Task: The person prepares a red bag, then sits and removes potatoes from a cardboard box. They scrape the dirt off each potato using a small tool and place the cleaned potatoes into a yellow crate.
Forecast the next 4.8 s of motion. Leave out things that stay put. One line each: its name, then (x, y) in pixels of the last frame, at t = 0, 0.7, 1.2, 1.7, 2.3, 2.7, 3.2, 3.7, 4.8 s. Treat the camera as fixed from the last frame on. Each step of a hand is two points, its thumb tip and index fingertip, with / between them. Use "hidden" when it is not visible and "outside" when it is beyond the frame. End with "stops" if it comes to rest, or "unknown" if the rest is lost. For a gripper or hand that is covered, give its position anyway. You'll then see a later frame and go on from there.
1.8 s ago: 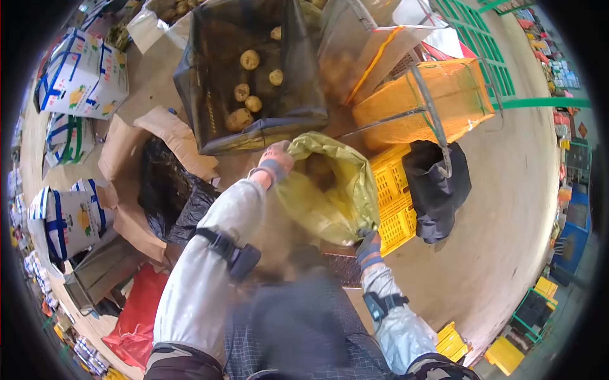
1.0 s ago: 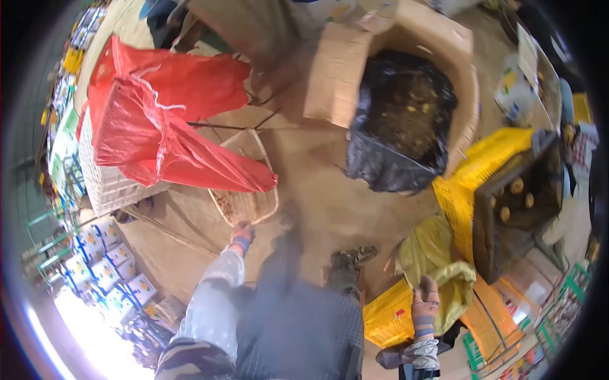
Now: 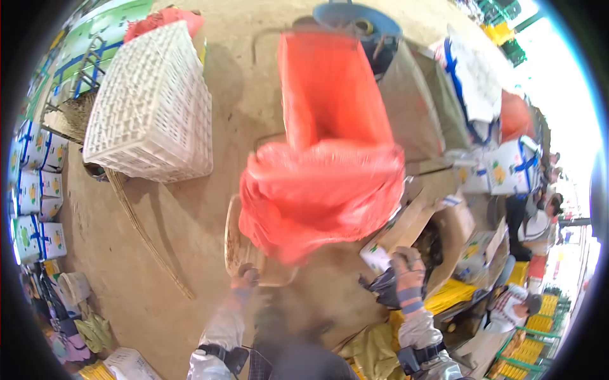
red bag on metal stand: (331, 93) (316, 103) (310, 65) (323, 63) (279, 64) (288, 62) (266, 63) (255, 47) (258, 49)
red drawstring sack: (322, 198) (324, 203) (284, 130) (269, 103) (228, 126) (250, 136) (247, 145) (233, 124) (223, 166)
dirty shallow plastic tray: (252, 249) (237, 218) stops
left hand: (252, 269)/(249, 263) (309, 155)/(304, 164) (263, 64)/(256, 78) (255, 32)/(246, 45) (212, 55)/(205, 68) (228, 67)/(222, 73) (197, 80)/(196, 84) (186, 61)/(195, 69) (180, 177)/(182, 168)
right hand: (396, 258)/(398, 250) (313, 29)/(317, 24) (339, 5)/(345, 8) (355, 12)/(363, 15) (326, 7)/(334, 8) (330, 3)/(334, 5) (292, 1)/(296, 0) outside (267, 97)/(269, 95)

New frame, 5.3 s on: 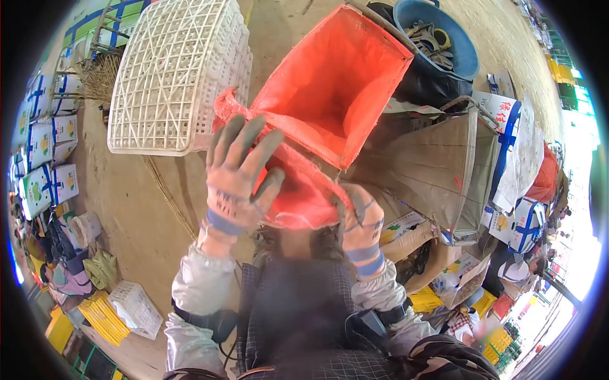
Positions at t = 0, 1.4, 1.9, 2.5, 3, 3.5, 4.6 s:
red drawstring sack: (295, 180) (270, 163) (282, 157) (280, 170) (281, 157) (254, 144) (254, 144)
left hand: (273, 170)/(273, 132) (225, 106)/(224, 88) (243, 178)/(230, 169) (214, 184)/(231, 169) (222, 174)/(236, 171) (240, 218)/(238, 216) (270, 225)/(265, 222)
right hand: (337, 200)/(338, 190) (319, 173)/(324, 159) (328, 182)/(329, 174) (316, 188)/(312, 176) (331, 187)/(323, 183) (330, 263)/(331, 260) (333, 287)/(332, 287)

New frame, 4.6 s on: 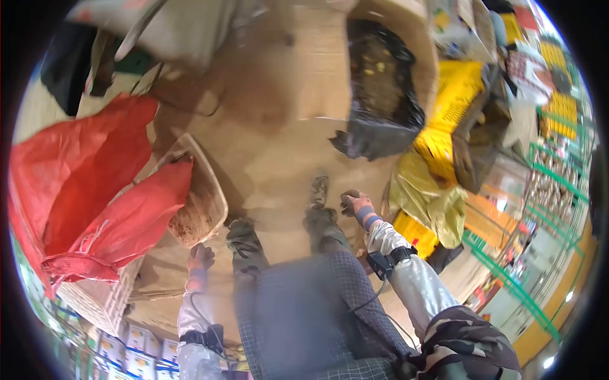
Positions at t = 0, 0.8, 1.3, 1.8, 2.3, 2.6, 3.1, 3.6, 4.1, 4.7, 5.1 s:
small wooden stool: hidden (392, 251) (360, 252) (344, 246) (323, 208) hidden hidden hidden hidden hidden hidden
open brown cardboard box: (371, 71) (371, 71) (371, 71) (371, 71) (371, 71) (371, 71) (371, 71) (375, 57) (347, 92) (336, 89) (336, 89)
black plastic liner bag: (381, 93) (381, 93) (381, 93) (381, 93) (381, 93) (381, 93) (381, 93) (379, 91) (357, 121) stops
wooden-handled knife: hidden hidden hidden hidden hidden hidden hidden hidden (471, 230) (426, 137) (449, 147)
left hand: (201, 244)/(201, 243) (340, 195)/(340, 190) (344, 203)/(333, 200) (351, 175)/(343, 178) (337, 156)/(332, 159) (312, 148)/(306, 145) (355, 169)/(352, 165) (392, 148)/(387, 129) (364, 194)/(359, 183) (376, 176)/(370, 164) (390, 133)/(390, 119)
right hand: (343, 195)/(343, 194) (408, 243)/(411, 244) (374, 243)/(374, 247) (352, 240)/(348, 243) (361, 209)/(359, 211) (364, 202)/(363, 204) (379, 201)/(382, 202) (380, 212)/(380, 212) (459, 236)/(467, 228) (436, 149)/(435, 146) (445, 158)/(452, 153)

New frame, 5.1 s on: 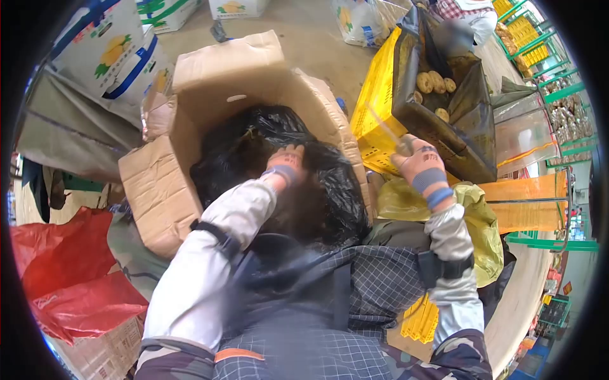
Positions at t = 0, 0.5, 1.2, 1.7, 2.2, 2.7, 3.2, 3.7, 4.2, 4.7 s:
wooden-handled knife: (392, 135) (358, 129) (401, 119) (284, 177) (280, 189) (287, 199) (276, 185) (272, 190) (290, 214) (269, 198)
potato: hidden hidden (237, 170) (237, 194) (255, 199) (257, 210) (255, 202) (258, 211) (251, 205) (257, 214)
left hand: (303, 169)/(298, 151) (301, 161)/(288, 137) (228, 184)/(236, 143) (226, 171)/(251, 176) (250, 183)/(256, 182) (241, 177)/(250, 187) (246, 188)/(260, 185) (258, 207)/(257, 194) (234, 193)/(257, 186) (253, 207)/(254, 198)
right hand: (395, 155)/(404, 141) (354, 143)/(359, 132) (398, 128)/(403, 119) (270, 177)/(273, 176) (257, 208)/(268, 180) (262, 220)/(270, 182) (255, 221)/(273, 176) (257, 210)/(269, 187) (275, 189)/(276, 186) (251, 230)/(260, 198)

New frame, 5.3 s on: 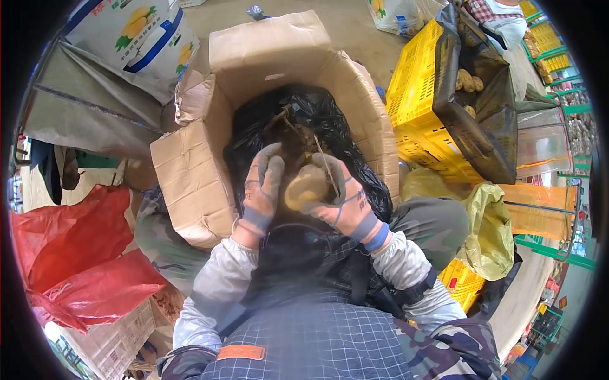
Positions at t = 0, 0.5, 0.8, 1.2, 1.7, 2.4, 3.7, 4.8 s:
wooden-handled knife: (328, 171) (316, 175) (319, 181) (315, 181) (333, 201) (334, 194) (331, 195) (462, 139)
potato: (306, 190) (309, 186) (308, 192) (305, 194) (314, 181) (315, 175) (307, 181) (474, 100)
left hand: (283, 163)/(283, 150) (291, 164)/(304, 161) (299, 169)/(301, 165) (292, 164)/(301, 170) (281, 157)/(290, 159) (293, 168)/(295, 155) (283, 160)/(288, 150) (287, 170)/(285, 157)
right hand: (304, 208)/(319, 160) (302, 210)/(319, 162) (300, 217)/(315, 166) (296, 216)/(316, 170) (339, 164)/(309, 178) (331, 167)/(315, 169) (319, 188)/(312, 172) (487, 99)/(472, 94)

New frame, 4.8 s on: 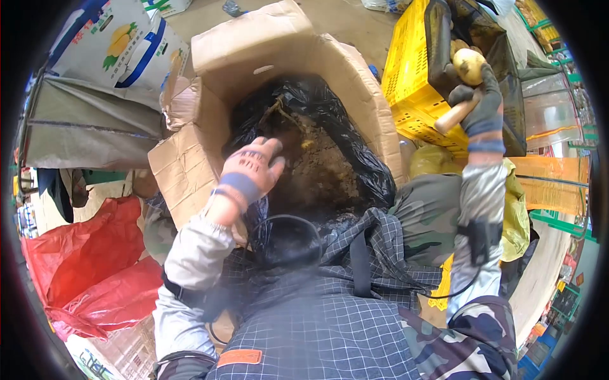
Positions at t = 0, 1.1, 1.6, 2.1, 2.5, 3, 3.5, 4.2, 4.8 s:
wooden-handled knife: (462, 109) (463, 123) (456, 117) (454, 106) (448, 103) (366, 106) (329, 143) (337, 193) (339, 175)
potato: hidden hidden hidden hidden hidden (315, 162) (305, 186) (313, 179) (311, 154)
left hand: (279, 161)/(277, 148) (346, 181)/(345, 144) (338, 168)/(332, 134) (346, 184)/(344, 156) (356, 181)/(347, 144) (284, 143)/(310, 145) (292, 157)/(290, 145) (299, 164)/(296, 159) (261, 148)/(256, 136)
right hand: (482, 64)/(466, 60) (473, 78)/(449, 64) (446, 83)/(426, 77) (442, 84)/(420, 78) (431, 84)/(416, 79) (360, 134)/(360, 115) (316, 163)/(321, 141) (318, 153)/(305, 169) (336, 147)/(317, 137)

